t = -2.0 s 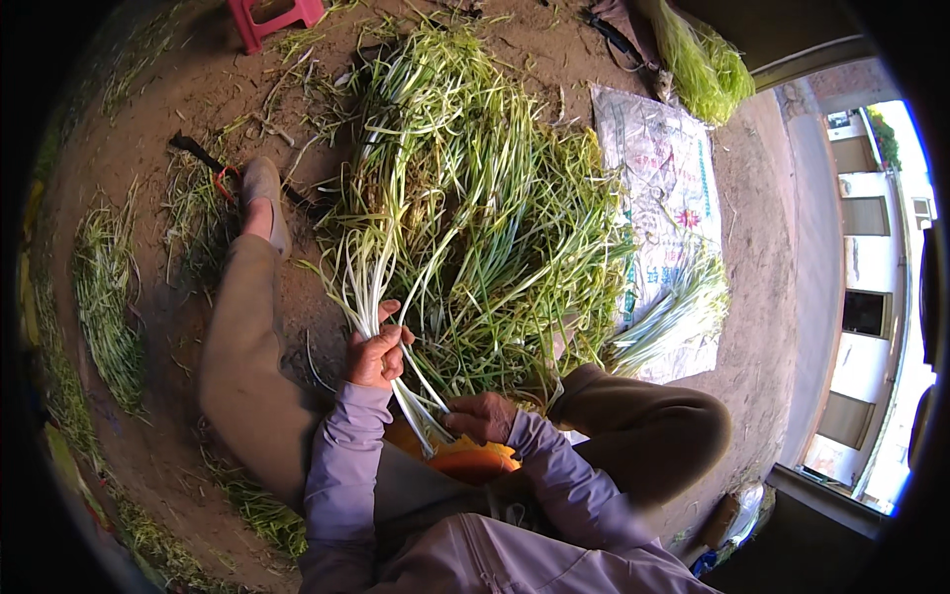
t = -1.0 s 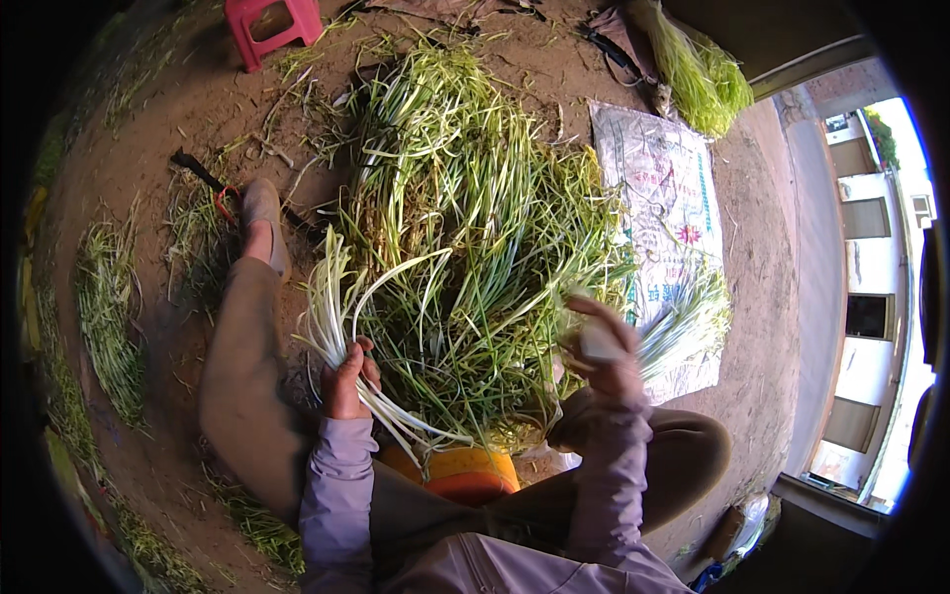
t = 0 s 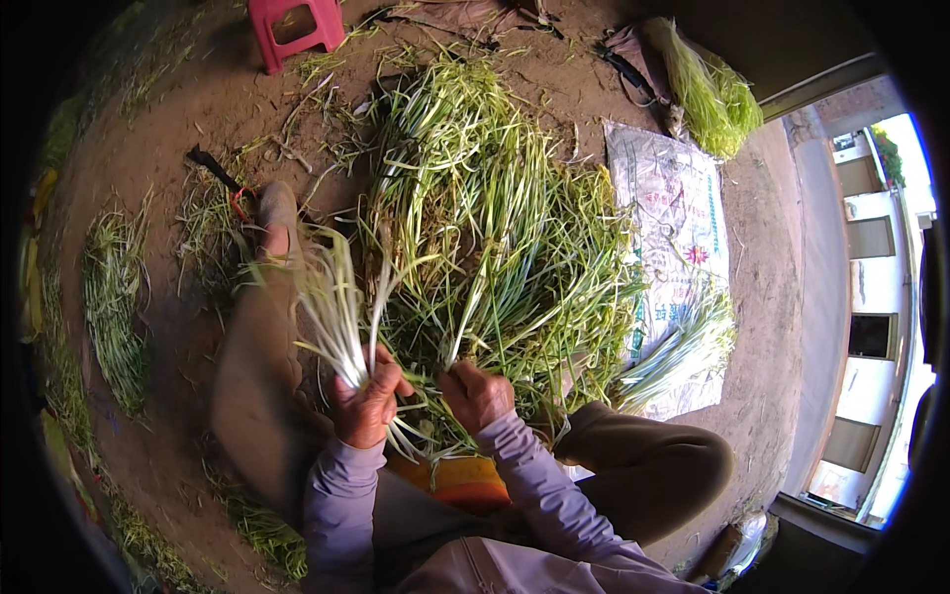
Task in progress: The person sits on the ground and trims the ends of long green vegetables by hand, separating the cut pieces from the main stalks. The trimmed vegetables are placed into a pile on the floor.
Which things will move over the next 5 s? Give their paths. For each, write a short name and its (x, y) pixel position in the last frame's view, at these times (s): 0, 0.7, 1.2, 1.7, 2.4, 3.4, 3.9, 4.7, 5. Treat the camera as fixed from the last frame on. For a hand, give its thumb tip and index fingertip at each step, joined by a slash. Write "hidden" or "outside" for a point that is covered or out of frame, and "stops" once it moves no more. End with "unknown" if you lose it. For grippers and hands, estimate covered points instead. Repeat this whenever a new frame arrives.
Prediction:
bunch of trimmed pale vegetable stalks: (353, 364) (395, 360) (408, 361) (388, 356) (401, 359) (273, 347) (350, 357) (380, 357) (392, 358)
long green leafy stalk: (471, 307) (447, 341) (453, 336) (444, 338) (452, 341) hidden hidden hidden hidden
left hand: (388, 366)/(385, 357) (435, 394)/(421, 368) (442, 392)/(431, 365) (422, 369)/(403, 347) (437, 373)/(425, 350) (297, 361)/(311, 344) (373, 356)/(383, 361) (404, 359)/(412, 368) (416, 359)/(425, 371)
right hand: (444, 378)/(453, 378) (432, 434)/(445, 426) (455, 373)/(447, 379) (475, 388)/(475, 402) (440, 398)/(435, 398) (466, 448)/(469, 448) (473, 326)/(481, 330) (464, 304)/(474, 310) (470, 306)/(476, 310)

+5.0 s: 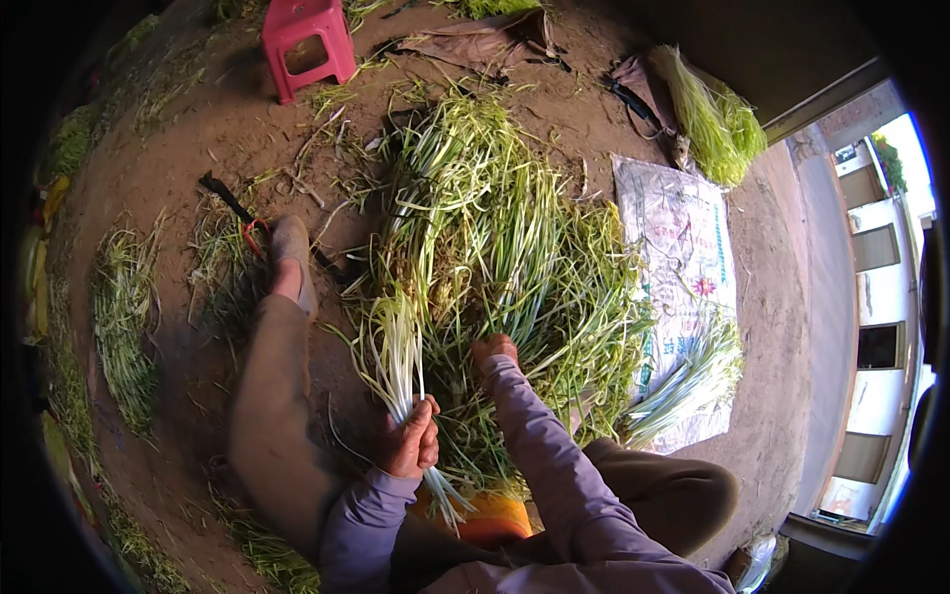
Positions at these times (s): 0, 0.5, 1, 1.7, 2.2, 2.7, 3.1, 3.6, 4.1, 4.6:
bunch of trimmed pale vegetable stalks: (402, 401) (392, 401) (417, 393) (423, 393) (403, 387) (431, 406) (438, 407) (431, 404) (402, 389) (414, 400)
long green leafy stalk: (502, 297) (498, 352) (461, 386) (460, 379) (443, 393) (480, 382) (487, 374) (475, 375) (428, 369) (438, 377)
left hand: (426, 403)/(434, 413) (422, 402)/(423, 403) (451, 412)/(439, 403) (459, 414)/(449, 401) (434, 400)/(428, 381) (462, 428)/(467, 407) (473, 423)/(469, 418) (463, 414)/(456, 410) (429, 389)/(427, 388) (436, 396)/(448, 404)
right hand: (477, 345)/(483, 348) (490, 437)/(491, 436) (455, 493)/(463, 484) (471, 463)/(475, 454) (643, 471)/(644, 464) (501, 398)/(490, 399) (487, 387)/(485, 388) (486, 397)/(482, 399) (529, 420)/(525, 428) (531, 417)/(504, 412)

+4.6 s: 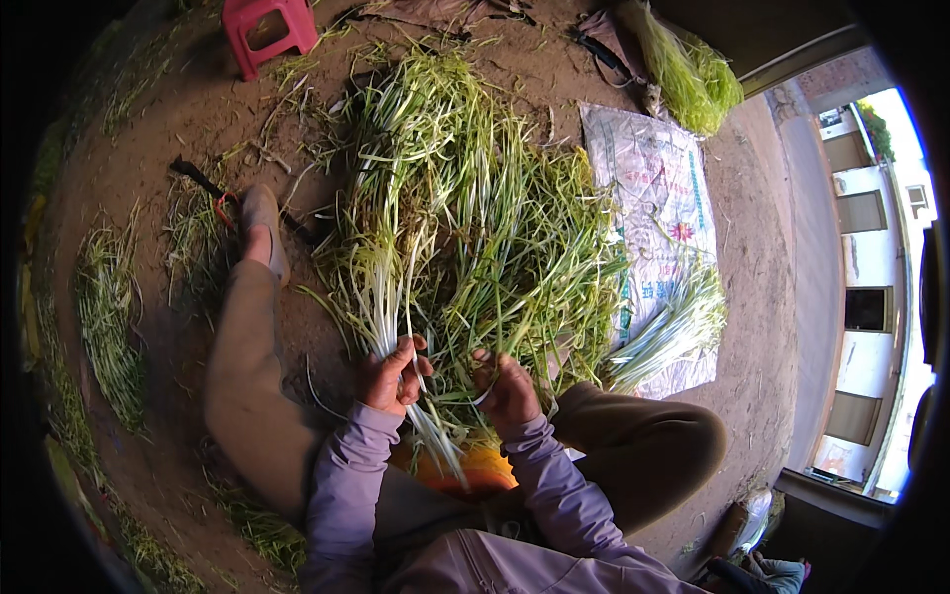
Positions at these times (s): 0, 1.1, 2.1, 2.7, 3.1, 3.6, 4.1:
bunch of trimmed pale vegetable stalks: (384, 345) (341, 337) (306, 334) (321, 333) stops
long green leafy stalk: (408, 319) (358, 300) hidden hidden hidden hidden hidden
left hand: (406, 338)/(420, 348) (364, 328)/(373, 336) (320, 315)/(331, 319) (330, 318)/(341, 324) (327, 319)/(337, 325) (328, 321)/(339, 327) (335, 319)/(345, 324)
right hand: (506, 358)/(479, 354) (472, 446)/(476, 448) (438, 430)/(437, 412) (476, 474)/(468, 490) (461, 447)/(467, 428) (463, 418)/(467, 415) (462, 419)/(462, 411)

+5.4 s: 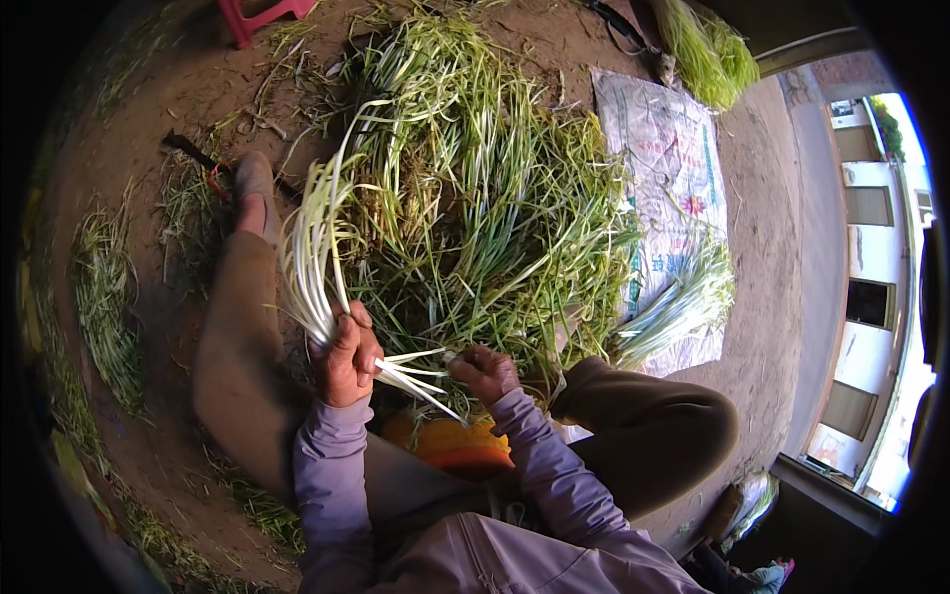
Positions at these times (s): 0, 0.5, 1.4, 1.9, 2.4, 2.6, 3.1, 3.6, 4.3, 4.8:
bunch of trimmed pale vegetable stalks: (319, 319) (300, 323) (292, 312) (320, 313) (340, 319) (357, 319) (401, 317) (410, 313) (406, 321) (362, 313)
small clump of green leafy stalks: hidden hidden (478, 200) (508, 202) (531, 227) (524, 266) (479, 304) (470, 313) (467, 300) (468, 309)
left hand: (342, 320)/(362, 321) (315, 311)/(335, 308) (313, 306)/(329, 308) (334, 304)/(355, 311) (369, 308)/(373, 313) (391, 315)/(387, 314) (440, 326)/(429, 325) (443, 337)/(429, 324) (446, 343)/(429, 324) (401, 319)/(386, 308)
right hand: (455, 364)/(456, 361) (460, 402)/(450, 395) (466, 257)/(463, 253) (493, 258)/(503, 262) (542, 304)/(553, 293) (526, 354)/(543, 339) (475, 385)/(478, 379) (457, 394)/(457, 380) (464, 359)/(461, 360) (543, 373)/(540, 365)

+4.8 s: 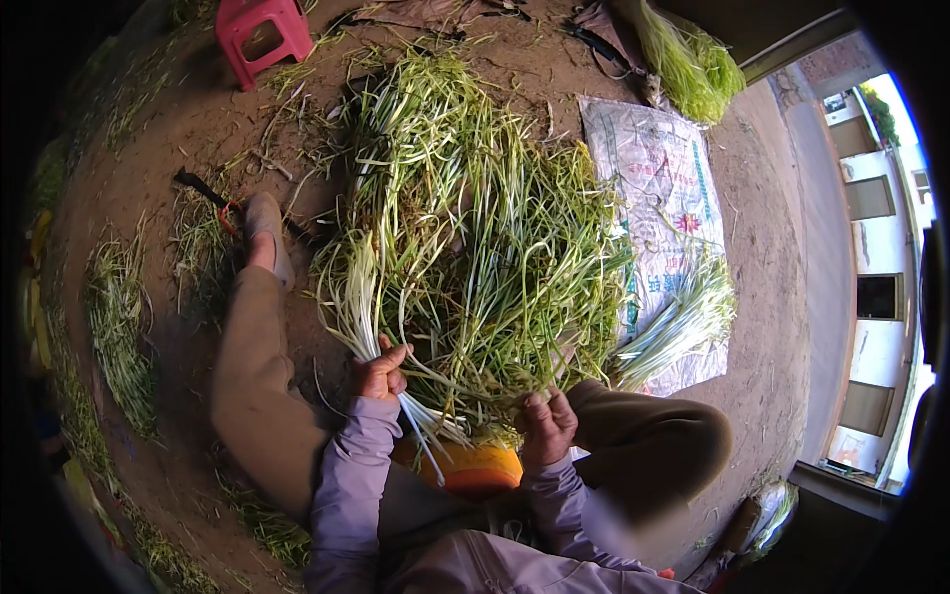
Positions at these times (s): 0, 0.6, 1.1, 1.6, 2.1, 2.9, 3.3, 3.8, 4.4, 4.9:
bunch of trimmed pale vegetable stalks: (367, 345) (362, 349) (394, 353) (401, 356) (395, 352) (408, 351) (404, 354) (328, 352) (326, 358) (366, 365)
small clump of green leafy stalks: (463, 339) (403, 345) (434, 323) (445, 323) (436, 323) (440, 305) (432, 305) hidden hidden hidden
left hand: (403, 350)/(388, 339) (400, 358)/(384, 341) (428, 372)/(420, 358) (434, 374)/(429, 363) (427, 363)/(424, 345) (433, 369)/(437, 359) (428, 363)/(430, 356) (354, 344)/(361, 343) (352, 354)/(362, 353) (395, 371)/(404, 376)
right hand: (535, 396)/(532, 389) (524, 393)/(532, 381) (445, 342)/(442, 334) (561, 301)/(560, 299) (436, 380)/(427, 392) (439, 371)/(435, 378) (442, 382)/(441, 387) (453, 427)/(458, 421) (468, 409)/(477, 408) (429, 304)/(439, 279)

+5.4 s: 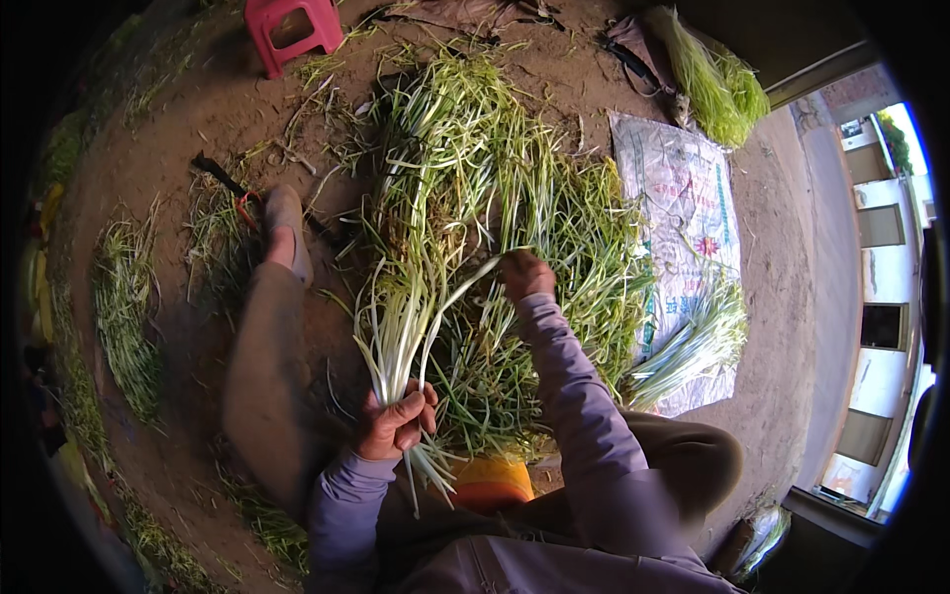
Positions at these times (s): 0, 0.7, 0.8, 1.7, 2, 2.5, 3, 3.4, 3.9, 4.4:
bunch of trimmed pale vegetable stalks: (392, 380) (395, 383) (395, 382) (367, 377) (363, 378) (348, 375) (354, 374) (371, 376) (390, 379) (416, 367)
long green leafy stalk: hidden hidden hidden hidden hidden hidden (493, 298) (477, 302) (467, 304) (459, 309)
left hand: (420, 395)/(429, 400) (425, 400)/(431, 405) (425, 402)/(433, 407) (379, 399)/(394, 401) (374, 399)/(391, 399) (365, 379)/(376, 376) (378, 373)/(390, 372) (393, 372)/(405, 375) (432, 387)/(421, 375) (448, 392)/(439, 376)
right hand: (501, 262)/(500, 257) (444, 331)/(438, 323) (473, 315)/(468, 310) (427, 303)/(432, 299) (522, 289)/(522, 286) (608, 308)/(613, 295) (468, 363)/(475, 366) (455, 357)/(462, 360) (451, 400)/(458, 394) (447, 402)/(451, 396)

